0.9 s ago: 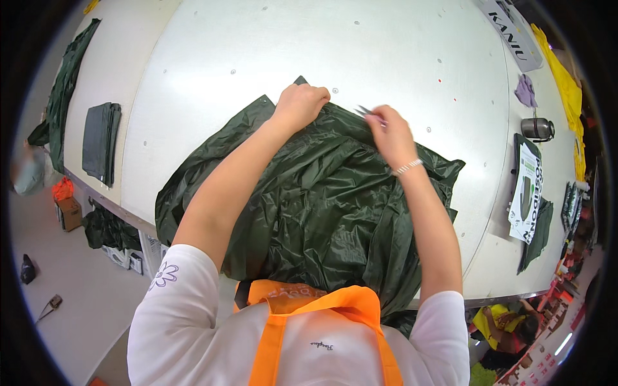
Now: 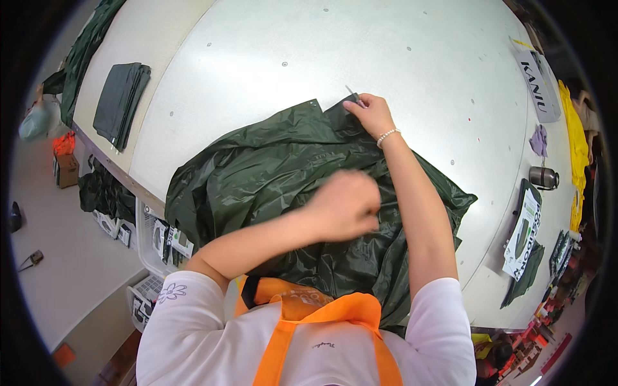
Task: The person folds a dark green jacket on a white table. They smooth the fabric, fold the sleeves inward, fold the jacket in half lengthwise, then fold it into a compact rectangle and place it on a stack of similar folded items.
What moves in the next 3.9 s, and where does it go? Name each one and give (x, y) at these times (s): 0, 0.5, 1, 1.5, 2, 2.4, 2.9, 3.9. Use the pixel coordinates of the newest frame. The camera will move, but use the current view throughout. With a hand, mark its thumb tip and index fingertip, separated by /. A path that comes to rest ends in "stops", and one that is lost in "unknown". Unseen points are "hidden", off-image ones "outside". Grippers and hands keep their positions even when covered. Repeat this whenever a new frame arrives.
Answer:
dark green jacket: (304, 188) (344, 253) (333, 301) (327, 306) (333, 311) (329, 322) (329, 326) (375, 243)
small metal thread snips: (357, 98) (472, 171) (414, 236) (410, 251) (443, 245) (425, 290) (415, 293) (454, 210)
left hand: (367, 217)/(365, 203) (376, 171)/(378, 160) (389, 232)/(393, 225) (383, 231)/(388, 233) (392, 261)/(394, 246) (377, 265)/(382, 274) (381, 272)/(392, 288) (420, 233)/(434, 212)
right hand: (345, 104)/(358, 104) (449, 171)/(465, 158) (400, 241)/(424, 234) (391, 253)/(411, 248) (429, 265)/(445, 242) (418, 299)/(433, 282) (410, 301)/(423, 289) (445, 214)/(448, 209)

